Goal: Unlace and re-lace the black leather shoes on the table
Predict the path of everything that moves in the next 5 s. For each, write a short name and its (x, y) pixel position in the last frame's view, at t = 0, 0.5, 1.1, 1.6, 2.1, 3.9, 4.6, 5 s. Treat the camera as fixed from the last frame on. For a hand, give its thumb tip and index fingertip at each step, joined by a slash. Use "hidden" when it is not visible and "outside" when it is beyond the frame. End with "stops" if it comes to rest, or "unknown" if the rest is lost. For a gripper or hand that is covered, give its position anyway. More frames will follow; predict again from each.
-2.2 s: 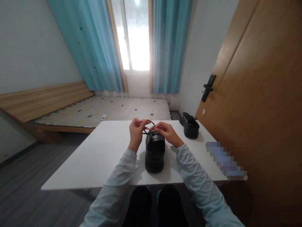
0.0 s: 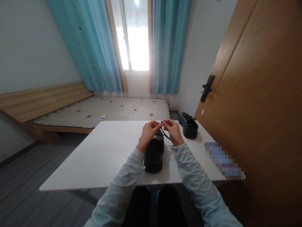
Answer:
black shoelace: (162, 131) (162, 129) (155, 120) (155, 116) (154, 113) (147, 129) (144, 135) (148, 135)
left hand: (161, 125)/(161, 126) (160, 122)/(159, 124) (147, 106)/(146, 108) (142, 102)/(141, 103) (151, 76)/(149, 79) (137, 108)/(136, 106) (145, 129)/(145, 129) (147, 137)/(148, 136)
right hand: (162, 121)/(162, 123) (162, 122)/(159, 122) (163, 127)/(164, 129) (167, 119)/(169, 120) (150, 136)/(154, 125) (159, 131)/(161, 123) (154, 138)/(150, 137) (154, 137)/(152, 137)

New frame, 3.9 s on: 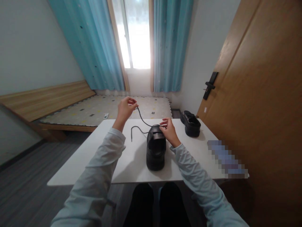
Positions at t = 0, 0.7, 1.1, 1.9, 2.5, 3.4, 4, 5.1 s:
black shoelace: (148, 125) (145, 132) (149, 132) (148, 133) (148, 133) (161, 126) (163, 127) (166, 125)
left hand: (138, 105)/(136, 103) (146, 126)/(146, 126) (148, 134)/(149, 133) (149, 134)/(149, 133) (147, 134)/(149, 130) (147, 129)/(151, 128) (153, 128)/(156, 129) (154, 128)/(154, 130)
right hand: (160, 128)/(163, 120) (155, 134)/(151, 134) (155, 134)/(152, 134) (153, 134)/(151, 134) (154, 132)/(153, 134) (177, 110)/(178, 114) (176, 111)/(177, 112) (184, 111)/(186, 111)

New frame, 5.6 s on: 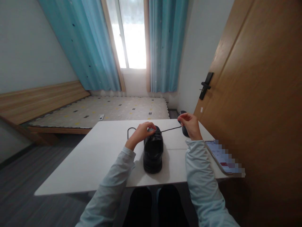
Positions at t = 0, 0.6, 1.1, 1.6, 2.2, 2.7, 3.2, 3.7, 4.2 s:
black shoelace: (166, 131) (163, 131) (161, 131) (160, 131) (159, 132) (159, 132) (151, 132) (147, 133) (147, 134)
left hand: (154, 131)/(156, 130) (158, 138)/(162, 135) (156, 139)/(160, 135) (157, 139)/(161, 135) (157, 137)/(160, 132) (153, 129)/(153, 128) (140, 120)/(138, 120) (140, 122)/(137, 122) (146, 134)/(145, 133)
right hand: (178, 118)/(180, 118) (169, 130)/(166, 131) (164, 132)/(163, 130) (161, 135)/(161, 132) (161, 136)/(160, 132) (161, 133)/(160, 133) (163, 135)/(164, 135) (155, 134)/(155, 136) (152, 138)/(151, 139)

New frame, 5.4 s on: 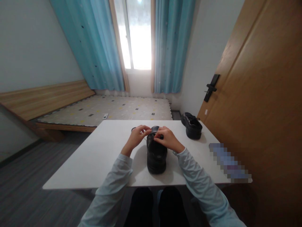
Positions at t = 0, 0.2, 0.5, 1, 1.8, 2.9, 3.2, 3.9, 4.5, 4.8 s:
black shoelace: (152, 134) (153, 134) (156, 135) (158, 136) (154, 136) (153, 135) (153, 135) (157, 131) (160, 125) (163, 127)
left hand: (151, 132)/(151, 132) (153, 134)/(152, 134) (153, 134)/(151, 134) (152, 137)/(153, 137) (135, 132)/(134, 129) (142, 127)/(141, 125) (147, 128)/(146, 124) (155, 130)/(156, 127) (155, 129)/(156, 130) (155, 130)/(159, 133)
right hand: (154, 139)/(155, 140) (156, 139)/(157, 140) (160, 137)/(161, 138) (165, 138)/(169, 140) (166, 151)/(169, 148) (166, 128)/(166, 130) (164, 128)/(163, 128) (158, 128)/(158, 129) (172, 117)/(170, 117) (174, 122)/(173, 123)

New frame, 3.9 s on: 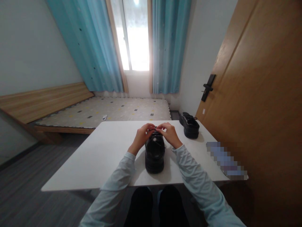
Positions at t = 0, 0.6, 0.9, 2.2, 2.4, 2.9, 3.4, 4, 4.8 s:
black shoelace: (155, 131) (159, 125) (161, 127) (160, 133) (160, 132) (160, 133) (160, 133) (159, 134) (157, 134)
left hand: (154, 131)/(154, 128) (154, 129)/(155, 131) (154, 131)/(158, 133) (159, 131)/(159, 134) (159, 131)/(158, 132) (158, 135)/(159, 136) (158, 134)/(157, 135) (155, 133)/(154, 134) (154, 130)/(152, 131)
right hand: (156, 129)/(156, 129) (170, 118)/(168, 117) (171, 122)/(171, 123) (164, 136)/(163, 137) (163, 136)/(162, 136) (163, 136)/(162, 136) (163, 136)/(161, 136) (163, 137)/(162, 136) (160, 134)/(161, 134)

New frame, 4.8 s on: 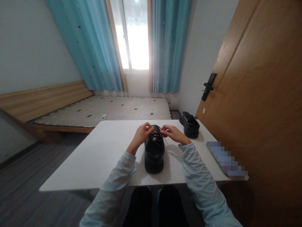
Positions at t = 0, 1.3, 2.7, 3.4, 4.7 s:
black shoelace: (158, 132) (157, 131) (148, 133) (151, 135) (149, 138)
left hand: (154, 129)/(152, 130) (146, 123)/(146, 124) (139, 124)/(141, 121) (149, 135)/(149, 136) (151, 136)/(150, 136)
right hand: (160, 133)/(161, 133) (164, 130)/(165, 131) (156, 133)/(156, 135) (155, 133)/(155, 137) (154, 135)/(153, 136)

